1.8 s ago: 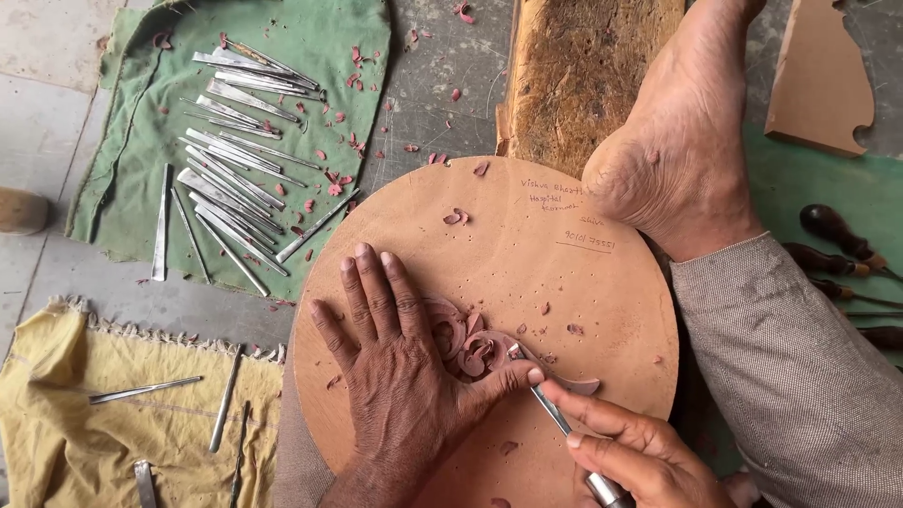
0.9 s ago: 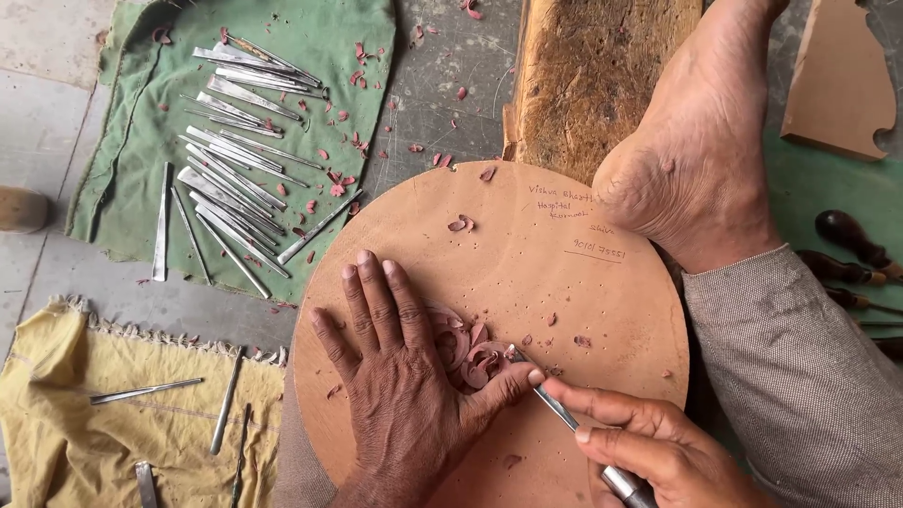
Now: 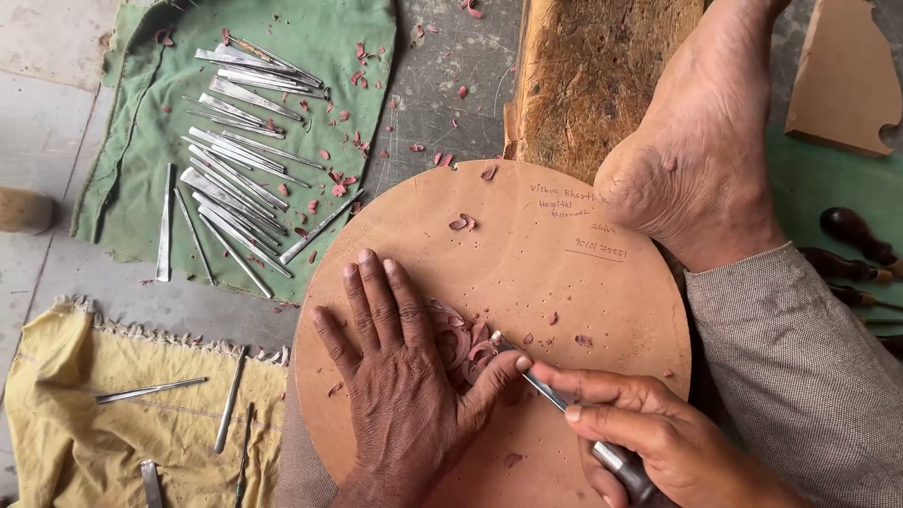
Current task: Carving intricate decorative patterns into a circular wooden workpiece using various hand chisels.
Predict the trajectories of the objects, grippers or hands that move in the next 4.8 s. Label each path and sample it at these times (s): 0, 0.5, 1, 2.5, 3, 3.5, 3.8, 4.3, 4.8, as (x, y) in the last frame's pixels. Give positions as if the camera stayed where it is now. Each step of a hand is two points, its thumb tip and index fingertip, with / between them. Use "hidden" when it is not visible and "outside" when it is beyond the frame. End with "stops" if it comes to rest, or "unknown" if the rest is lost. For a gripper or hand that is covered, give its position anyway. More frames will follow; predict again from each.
steel chisel with dark wooden handle: (578, 422) (597, 429) (644, 422) (538, 454) (537, 455) (543, 452) (547, 464) (535, 459) (534, 454)
round wooden board with floral carving: (492, 350) (489, 345) (488, 348) (516, 353) stops
left hand: (521, 360)/(380, 265) (531, 369)/(378, 264) (484, 339)/(378, 261) (567, 414)/(447, 247) (566, 406)/(447, 247) (558, 380)/(442, 242) (563, 409)/(444, 248) (564, 411)/(446, 249) (560, 400)/(447, 250)
right hand: (577, 425)/(535, 384) (597, 430)/(553, 396) (628, 381)/(573, 327) (547, 474)/(536, 406) (544, 479)/(529, 414) (547, 447)/(532, 386) (555, 478)/(540, 412) (546, 480)/(533, 416) (542, 471)/(527, 403)

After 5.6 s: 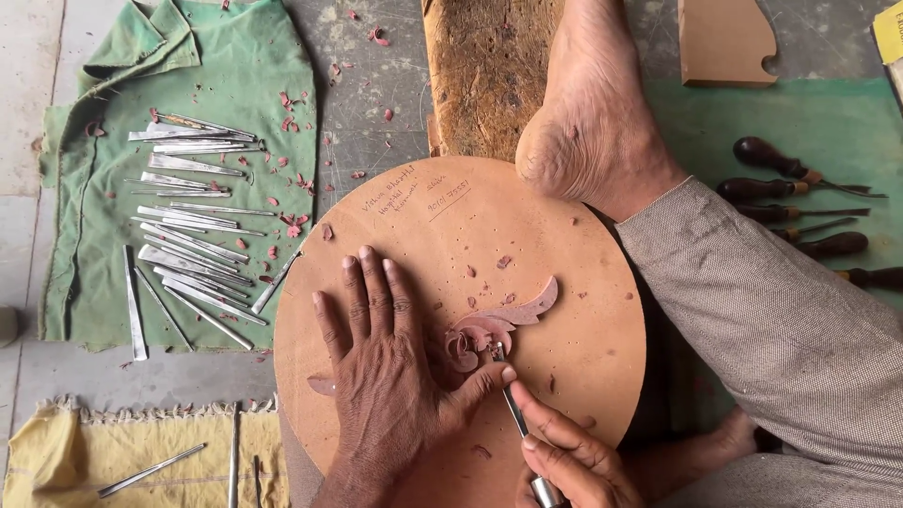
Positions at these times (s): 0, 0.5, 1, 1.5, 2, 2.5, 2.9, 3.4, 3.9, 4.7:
steel chisel with dark wooden handle: (525, 435) (532, 433) (528, 419) (538, 421) (541, 434) (537, 425) (541, 431) (542, 415) (547, 422) (559, 421)
round wooden board with floral carving: (460, 339) (457, 336) (454, 336) (450, 337) (448, 337) (449, 337) (449, 343) (447, 339) (442, 341) (438, 342)
left hand: (512, 372)/(379, 266) (514, 368)/(376, 266) (506, 358)/(375, 267) (507, 359)/(373, 267) (513, 372)/(369, 266) (508, 362)/(369, 263) (511, 370)/(367, 263) (503, 352)/(370, 262) (511, 367)/(367, 264) (509, 360)/(365, 264)
right hand: (540, 450)/(512, 393) (542, 455)/(522, 398) (543, 438)/(513, 388) (552, 435)/(515, 384) (554, 456)/(528, 400) (543, 438)/(518, 384) (550, 447)/(519, 387) (543, 416)/(512, 368) (560, 440)/(526, 382) (564, 434)/(526, 375)

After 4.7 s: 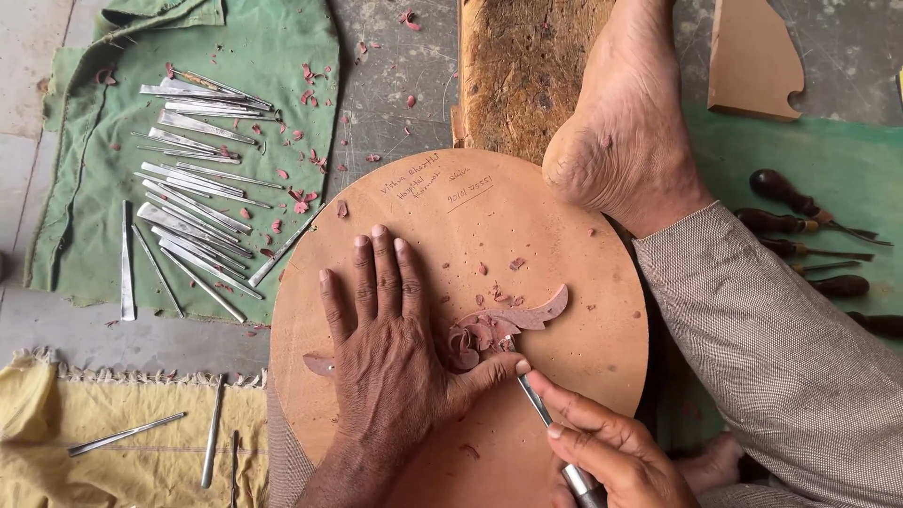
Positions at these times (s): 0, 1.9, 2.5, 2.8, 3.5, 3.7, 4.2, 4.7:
steel chisel with dark wooden handle: (555, 430) (520, 432) (593, 398) (568, 395) (568, 389) (566, 386) (562, 385) (544, 376)
round wooden board with floral carving: (459, 336) (464, 304) (464, 304) (454, 305) (457, 299) (461, 297) stops
left hand: (520, 363)/(387, 247) (512, 428)/(532, 434) (454, 293)/(318, 217) (494, 342)/(322, 246) (503, 337)/(340, 252) (502, 333)/(341, 253) (500, 332)/(342, 251) (491, 321)/(344, 251)
right hand: (559, 443)/(526, 380) (509, 99)/outside (543, 94)/(589, 30) (585, 416)/(541, 366) (581, 398)/(545, 371) (572, 387)/(543, 359) (579, 393)/(539, 361) (549, 386)/(515, 343)

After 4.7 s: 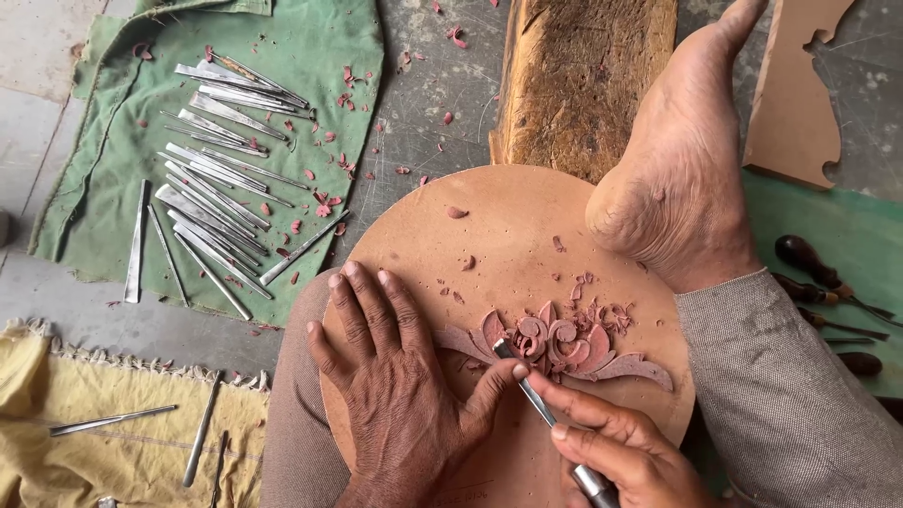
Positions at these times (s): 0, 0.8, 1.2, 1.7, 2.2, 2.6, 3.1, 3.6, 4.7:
steel chisel with dark wooden handle: (557, 428) (566, 438) (565, 438) (555, 439) (557, 442) (535, 429) (544, 438) (549, 440) (541, 438)
round wooden board with floral carving: (506, 349) (506, 346) (505, 346) (498, 345) (490, 345) (492, 350) (493, 347) (489, 349) (486, 350)
left hand: (522, 373)/(379, 280) (529, 380)/(382, 279) (530, 377)/(383, 279) (524, 377)/(383, 280) (521, 381)/(382, 281) (502, 357)/(381, 281) (506, 368)/(386, 280) (506, 370)/(386, 282) (496, 361)/(389, 282)
right hand: (564, 440)/(528, 386) (583, 455)/(547, 409) (581, 451)/(545, 406) (578, 473)/(540, 419) (581, 481)/(546, 430) (540, 437)/(521, 384) (558, 456)/(534, 410) (565, 455)/(535, 411) (552, 451)/(528, 396)

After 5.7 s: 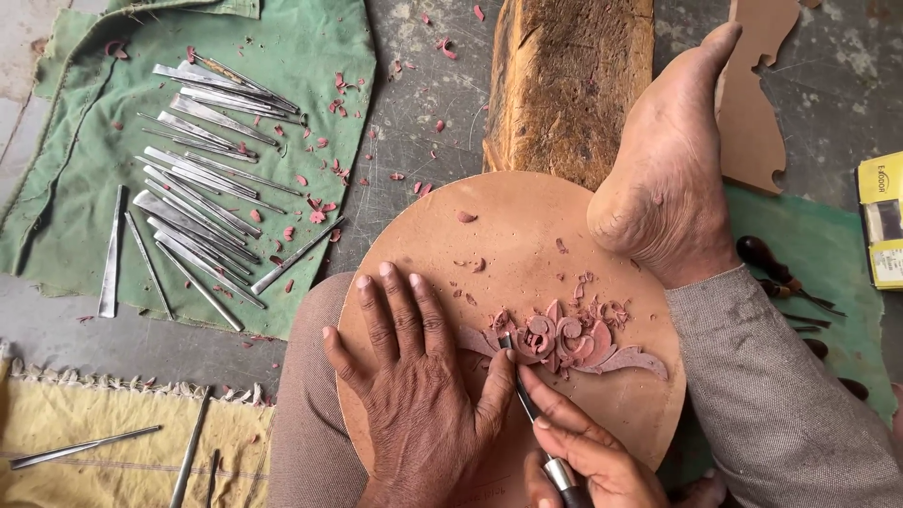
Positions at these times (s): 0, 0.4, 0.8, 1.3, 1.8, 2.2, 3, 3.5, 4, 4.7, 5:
steel chisel with dark wooden handle: (539, 426) (588, 421) (562, 439) (568, 439) (566, 439) (565, 439) (560, 436) (551, 435) (544, 422) stops
left hand: (507, 353)/(410, 279) (492, 354)/(413, 293) (553, 398)/(407, 256) (546, 391)/(408, 255) (547, 384)/(408, 258) (545, 386)/(408, 257) (544, 375)/(410, 258) (540, 364)/(411, 259) (528, 349)/(412, 259) (532, 357)/(415, 262) (530, 357)/(413, 260)
right hand: (548, 431)/(516, 381) (599, 434)/(573, 365) (580, 462)/(551, 408) (586, 465)/(548, 409) (584, 461)/(545, 409) (585, 461)/(546, 413) (582, 463)/(550, 414) (569, 456)/(542, 405) (549, 427)/(526, 370) (557, 446)/(534, 392) (551, 434)/(532, 387)

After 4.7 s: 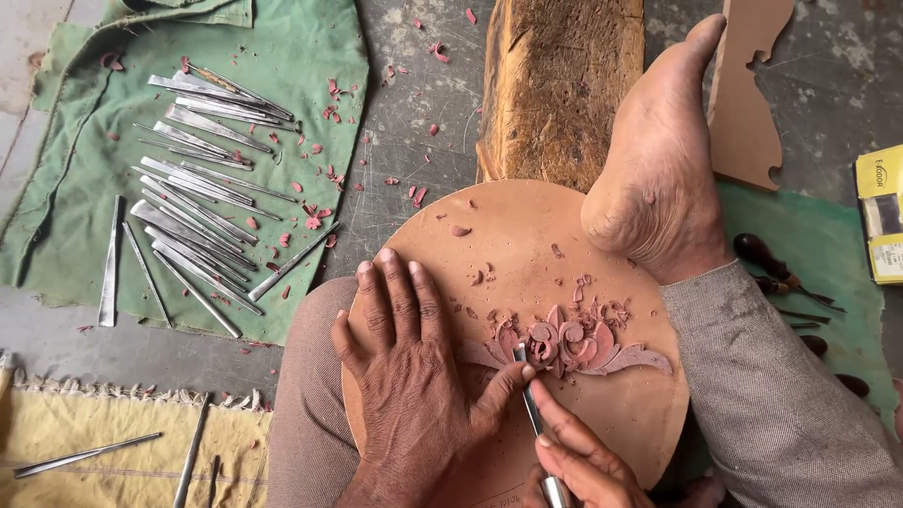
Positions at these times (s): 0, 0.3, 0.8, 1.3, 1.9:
left hand: (522, 361)/(404, 268) (520, 361)/(402, 267) (511, 347)/(400, 266) (522, 374)/(406, 266) (518, 363)/(407, 268)
right hand: (551, 448)/(528, 395) (545, 436)/(526, 389) (544, 415)/(525, 363) (557, 456)/(531, 405) (542, 433)/(522, 378)

